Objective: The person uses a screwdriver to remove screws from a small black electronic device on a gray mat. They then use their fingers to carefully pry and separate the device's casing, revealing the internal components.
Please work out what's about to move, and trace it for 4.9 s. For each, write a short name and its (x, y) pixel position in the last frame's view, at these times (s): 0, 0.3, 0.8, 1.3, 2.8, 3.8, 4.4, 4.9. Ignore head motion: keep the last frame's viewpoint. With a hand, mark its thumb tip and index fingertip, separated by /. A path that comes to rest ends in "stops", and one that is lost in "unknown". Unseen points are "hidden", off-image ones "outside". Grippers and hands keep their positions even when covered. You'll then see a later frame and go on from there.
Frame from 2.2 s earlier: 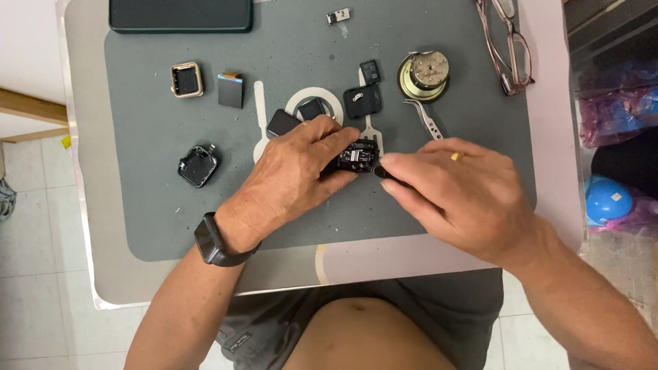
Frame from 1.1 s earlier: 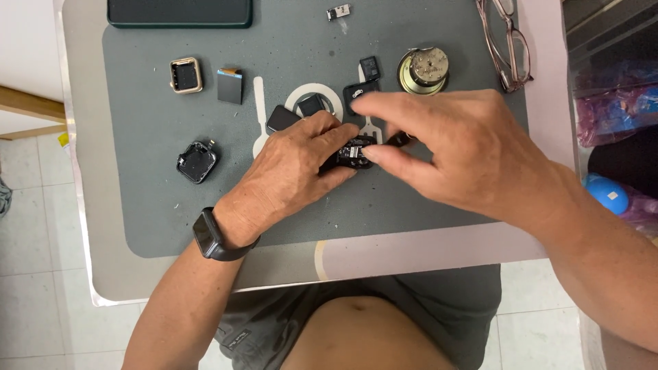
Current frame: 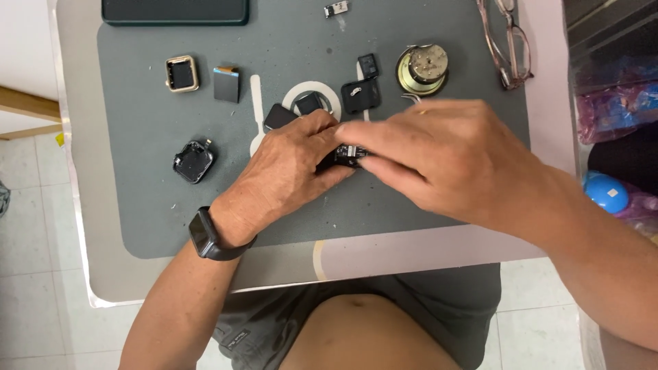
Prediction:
right hand: (366, 144)/(350, 139) (366, 138)/(353, 132) (370, 140)/(353, 133) (376, 142)/(346, 130) (368, 139)/(354, 125) (368, 155)/(349, 129) (361, 150)/(358, 133) (374, 142)/(347, 127)

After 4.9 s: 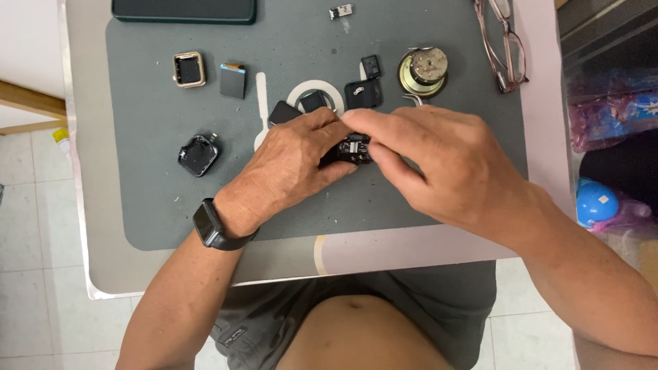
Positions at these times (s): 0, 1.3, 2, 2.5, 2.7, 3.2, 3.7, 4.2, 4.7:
small black opened electronic device: (352, 149) (328, 134) (317, 138) (306, 140) (314, 138) (311, 136) (307, 149) (331, 132) hidden
left hand: (349, 165)/(352, 133) (330, 149)/(329, 116) (331, 146)/(323, 120) (324, 142)/(316, 135) (331, 146)/(320, 127) (332, 143)/(324, 122) (335, 141)/(320, 126) (326, 151)/(331, 108) (331, 144)/(331, 107)
right hand: (377, 134)/(353, 118) (362, 122)/(329, 107) (351, 103)/(325, 115) (331, 97)/(374, 125) (360, 115)/(334, 117) (334, 111)/(353, 118) (357, 124)/(298, 131) (348, 117)/(326, 72) (357, 135)/(307, 124)

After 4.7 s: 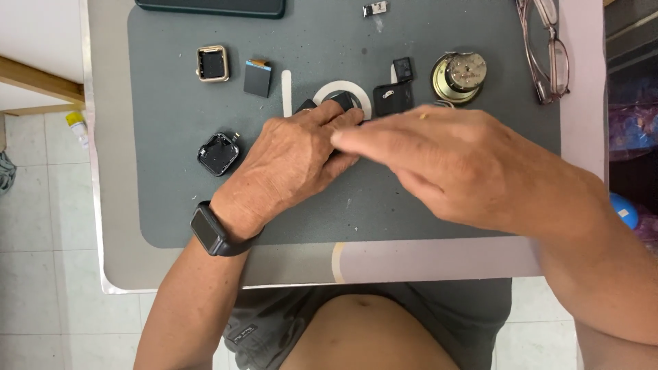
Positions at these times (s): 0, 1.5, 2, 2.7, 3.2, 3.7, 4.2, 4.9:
left hand: (356, 151)/(359, 112) (352, 153)/(361, 114) (350, 156)/(353, 126) (351, 156)/(354, 125) (354, 152)/(357, 120) (351, 155)/(356, 124) (350, 156)/(367, 105) (349, 156)/(342, 132)
right hand: (391, 149)/(343, 136) (384, 122)/(368, 124) (399, 126)/(349, 112) (394, 125)/(348, 111) (378, 113)/(376, 116) (389, 123)/(349, 114) (385, 121)/(361, 99) (397, 120)/(356, 123)

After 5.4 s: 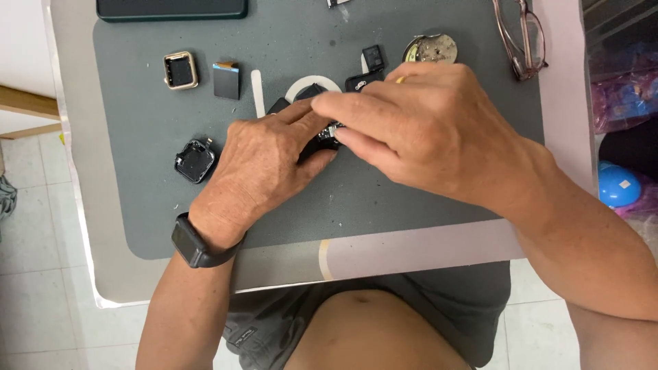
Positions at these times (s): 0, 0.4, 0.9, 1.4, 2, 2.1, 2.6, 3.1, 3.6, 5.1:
small black screwdriver: hidden (356, 123) hidden hidden hidden hidden hidden hidden hidden (365, 134)
left hand: (325, 149)/(334, 109) (322, 151)/(336, 99) (322, 150)/(325, 114) (323, 153)/(328, 114) (325, 149)/(326, 117) (325, 151)/(330, 116) (326, 150)/(325, 123) (326, 150)/(325, 121) (321, 154)/(328, 118) (318, 156)/(337, 106)
right hand: (337, 110)/(325, 105) (351, 114)/(312, 86) (339, 109)/(325, 102) (357, 107)/(322, 115) (342, 113)/(330, 116) (352, 108)/(319, 118) (338, 146)/(309, 115) (367, 122)/(307, 116) (346, 113)/(325, 115) (362, 134)/(334, 115)

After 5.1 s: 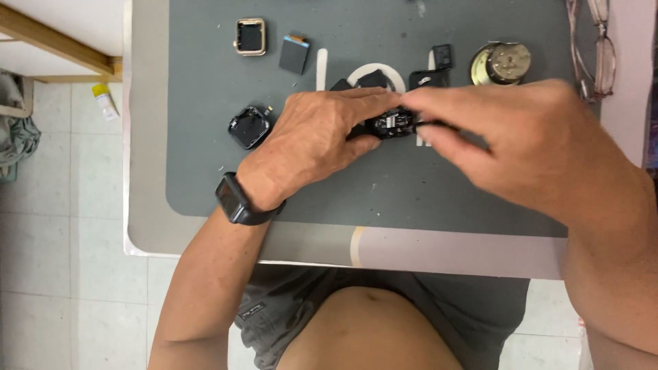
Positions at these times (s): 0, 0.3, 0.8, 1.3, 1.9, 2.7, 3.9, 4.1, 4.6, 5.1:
small black opened electronic device: (391, 123) (391, 122) (391, 123) (391, 121) (387, 124) (386, 122) (377, 128) (387, 119) (388, 122) (393, 117)
small black screwdriver: (436, 123) (438, 123) (427, 126) (434, 117) (431, 112) (428, 105) (431, 108) (431, 108) hidden hidden
left hand: (369, 141)/(402, 94) (372, 143)/(398, 96) (372, 142)/(400, 97) (374, 143)/(401, 93) (375, 141)/(397, 96) (376, 141)/(402, 93) (382, 139)/(367, 117) (384, 137)/(398, 87) (381, 139)/(384, 106) (384, 132)/(379, 106)
right hand: (431, 124)/(410, 98) (435, 118)/(418, 101) (443, 120)/(403, 102) (424, 111)/(413, 98) (429, 114)/(403, 100) (430, 97)/(428, 91) (443, 112)/(397, 94) (423, 97)/(417, 81) (441, 91)/(405, 76) (432, 95)/(405, 87)

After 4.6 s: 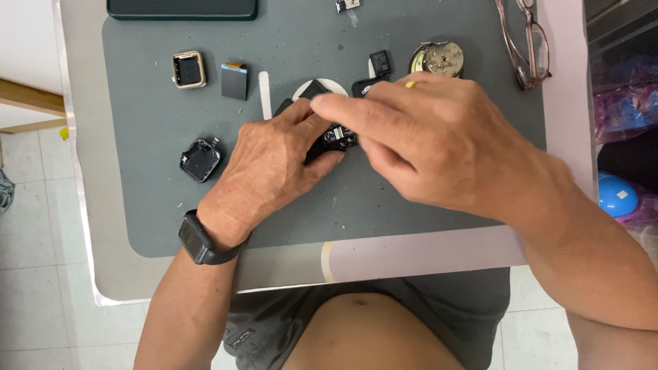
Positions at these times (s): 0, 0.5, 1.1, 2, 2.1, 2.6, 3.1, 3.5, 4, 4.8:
small black opened electronic device: (336, 137) (340, 132) (342, 136) (335, 139) (341, 137) (333, 141) (331, 144) (337, 141) (327, 149) (323, 151)
left hand: (333, 154)/(330, 122) (334, 148)/(324, 124) (337, 152)/(342, 105) (334, 159)/(343, 108) (330, 157)/(341, 106) (324, 162)/(341, 108) (331, 158)/(340, 106) (337, 154)/(343, 108) (332, 156)/(343, 107) (327, 159)/(344, 112)
right hand: (368, 107)/(324, 102) (354, 116)/(318, 116) (362, 122)/(349, 111) (374, 134)/(337, 133) (366, 127)/(347, 119) (368, 129)/(345, 130) (375, 135)/(339, 131) (369, 123)/(350, 129) (376, 139)/(329, 132) (379, 136)/(324, 129)

